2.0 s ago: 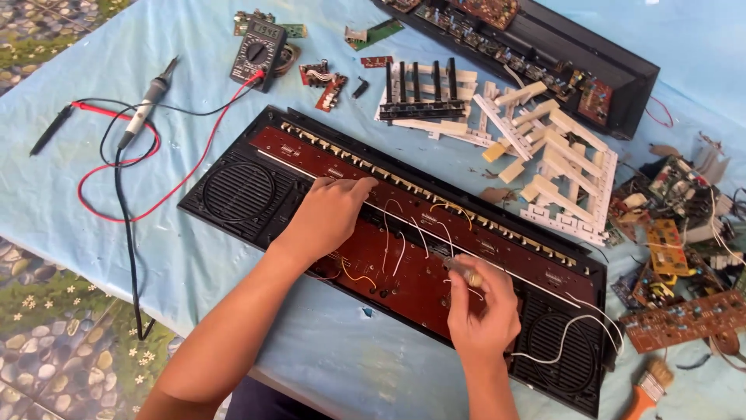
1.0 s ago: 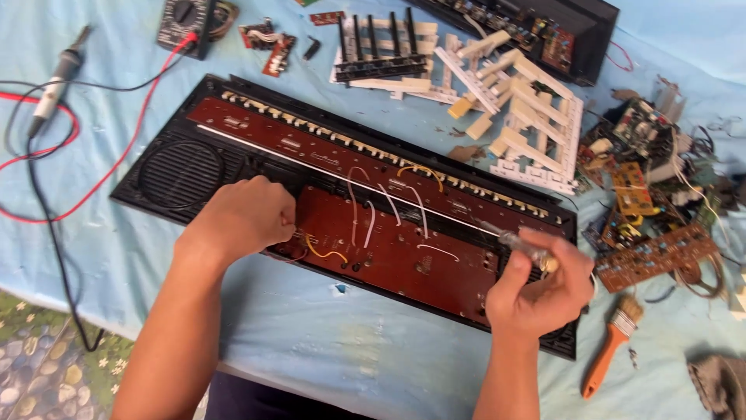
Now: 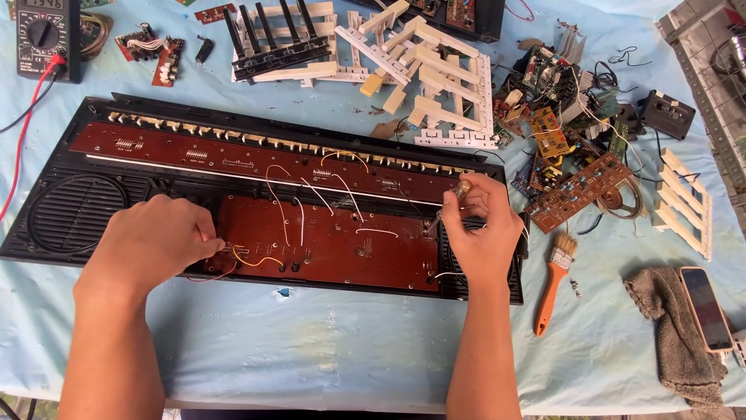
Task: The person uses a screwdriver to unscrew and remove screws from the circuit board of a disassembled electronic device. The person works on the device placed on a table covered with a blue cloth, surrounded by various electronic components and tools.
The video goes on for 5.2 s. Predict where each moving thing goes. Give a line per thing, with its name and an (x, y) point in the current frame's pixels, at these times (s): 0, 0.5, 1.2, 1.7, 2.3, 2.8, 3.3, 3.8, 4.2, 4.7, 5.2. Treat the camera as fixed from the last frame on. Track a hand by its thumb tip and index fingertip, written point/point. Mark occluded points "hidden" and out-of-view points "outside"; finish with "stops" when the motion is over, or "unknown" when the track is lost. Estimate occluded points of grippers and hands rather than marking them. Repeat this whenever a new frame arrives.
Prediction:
clear-handled screwdriver with brass cap: (449, 204) (453, 202) (444, 205) (431, 205) (435, 207) (438, 204) (436, 207) (426, 214) (429, 216) (418, 209) (419, 206)
left hand: (210, 243)/(209, 254) (233, 208)/(204, 233) (240, 178)/(228, 157) (242, 187)/(230, 163) stops
right hand: (450, 194)/(464, 178) (457, 191)/(471, 177) (446, 196)/(458, 181) (428, 201)/(442, 183) (435, 202)/(445, 183) (435, 198)/(448, 180) (430, 201)/(447, 186) (425, 208)/(436, 188) (429, 206)/(439, 188) (419, 203)/(433, 184) (420, 202)/(434, 183)

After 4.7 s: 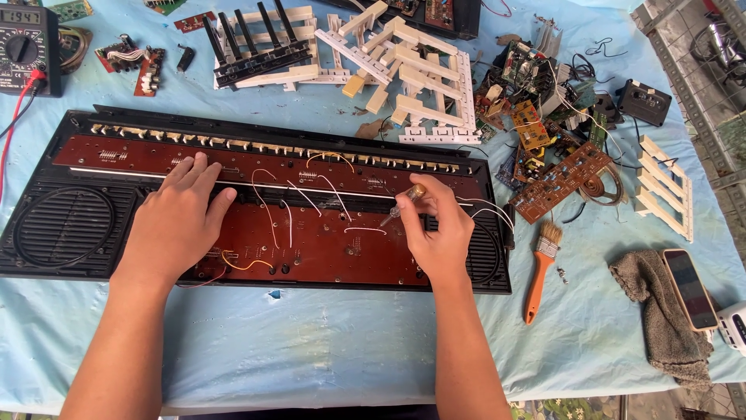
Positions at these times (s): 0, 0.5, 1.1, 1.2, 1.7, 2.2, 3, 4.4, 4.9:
clear-handled screwdriver with brass cap: (402, 204) (403, 200) (391, 202) (384, 201) (376, 200) (384, 199) (353, 209) (336, 190) (339, 198)
right hand: (403, 198)/(415, 179) (404, 197)/(417, 177) (385, 206)/(393, 179) (382, 205)/(387, 176) (376, 211)/(378, 184) (390, 201)/(392, 179) (356, 212)/(361, 191) (333, 189)/(335, 178) (340, 197)/(338, 187)

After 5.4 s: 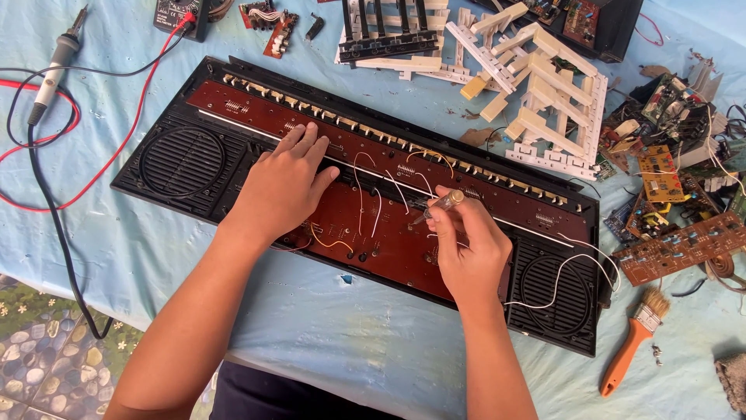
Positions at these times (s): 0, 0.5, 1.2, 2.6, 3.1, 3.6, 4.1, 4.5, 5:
clear-handled screwdriver with brass cap: (439, 207) (438, 210) (425, 219) (404, 230) (400, 233) (399, 235) (403, 229) (396, 231) (396, 238)
right hand: (438, 206)/(438, 193) (439, 209)/(439, 195) (422, 218)/(424, 204) (402, 230)/(402, 214) (397, 233)/(397, 218) (394, 235)/(396, 220) (400, 232)/(400, 217) (393, 234)/(394, 216) (394, 240)/(392, 225)

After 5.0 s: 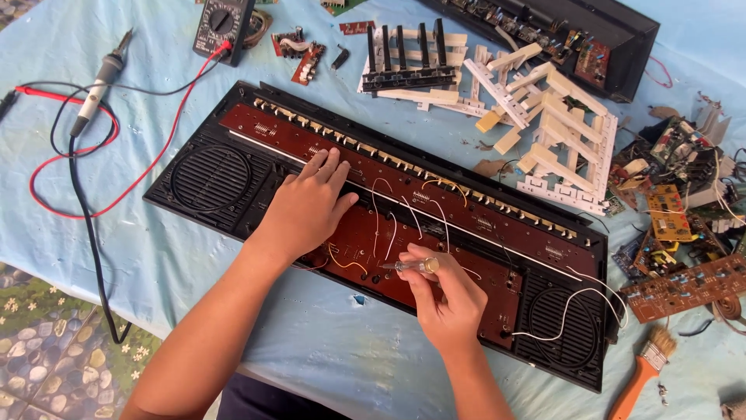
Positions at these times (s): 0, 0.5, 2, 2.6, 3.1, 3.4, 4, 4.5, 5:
clear-handled screwdriver with brass cap: (413, 266) (402, 266) (391, 269) (376, 253) (394, 263) (422, 267) (450, 248) (462, 274) (452, 277)
left hand: (355, 197)/(345, 164) (356, 198)/(345, 166) (355, 199)/(345, 164) (338, 180)/(340, 147) (386, 196)/(392, 173) (352, 195)/(351, 163) stops
right hand: (411, 269)/(409, 254) (401, 269)/(400, 256) (392, 275)/(387, 260) (365, 262)/(361, 262) (386, 277)/(391, 242) (409, 271)/(418, 258) (445, 251)/(454, 238) (464, 266)/(466, 256) (451, 269)/(448, 256)

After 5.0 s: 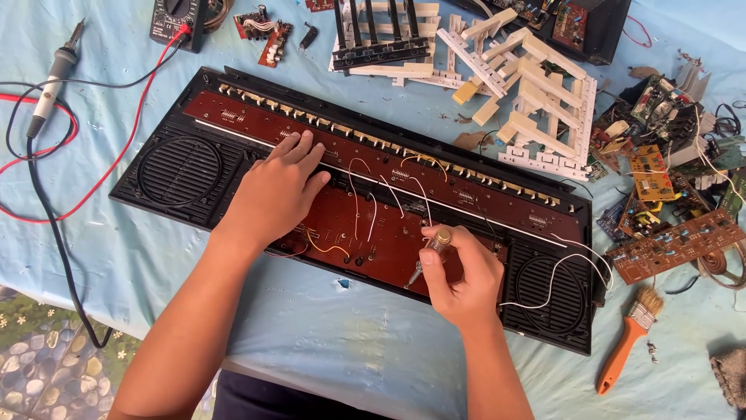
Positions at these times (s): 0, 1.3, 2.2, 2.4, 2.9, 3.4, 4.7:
clear-handled screwdriver with brass cap: (431, 253) (433, 270) (418, 274) (418, 275) (422, 279) stops
right hand: (430, 245)/(426, 232) (432, 278)/(418, 278) (418, 281)/(405, 284) (418, 281)/(406, 284) (418, 288)/(406, 284) stops

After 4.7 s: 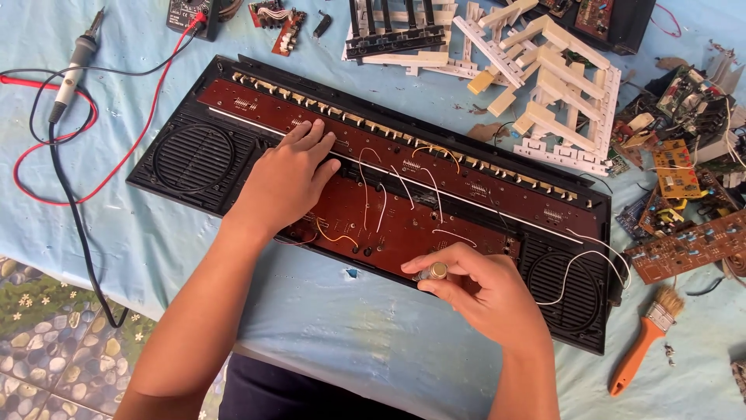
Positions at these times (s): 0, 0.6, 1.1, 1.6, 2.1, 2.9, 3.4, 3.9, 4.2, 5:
clear-handled screwdriver with brass cap: (432, 272) (427, 277) (437, 251) (513, 248) (562, 268) (528, 273) (547, 260) (532, 271) (521, 279) (522, 276)
right hand: (422, 282)/(418, 273) (421, 282)/(408, 273) (435, 248)/(473, 199) (529, 251)/(557, 236) (605, 237)/(594, 243) (570, 230)/(556, 244) (548, 229)/(543, 240) (539, 239)/(528, 238) (574, 243)/(545, 246) (564, 245)/(536, 250)

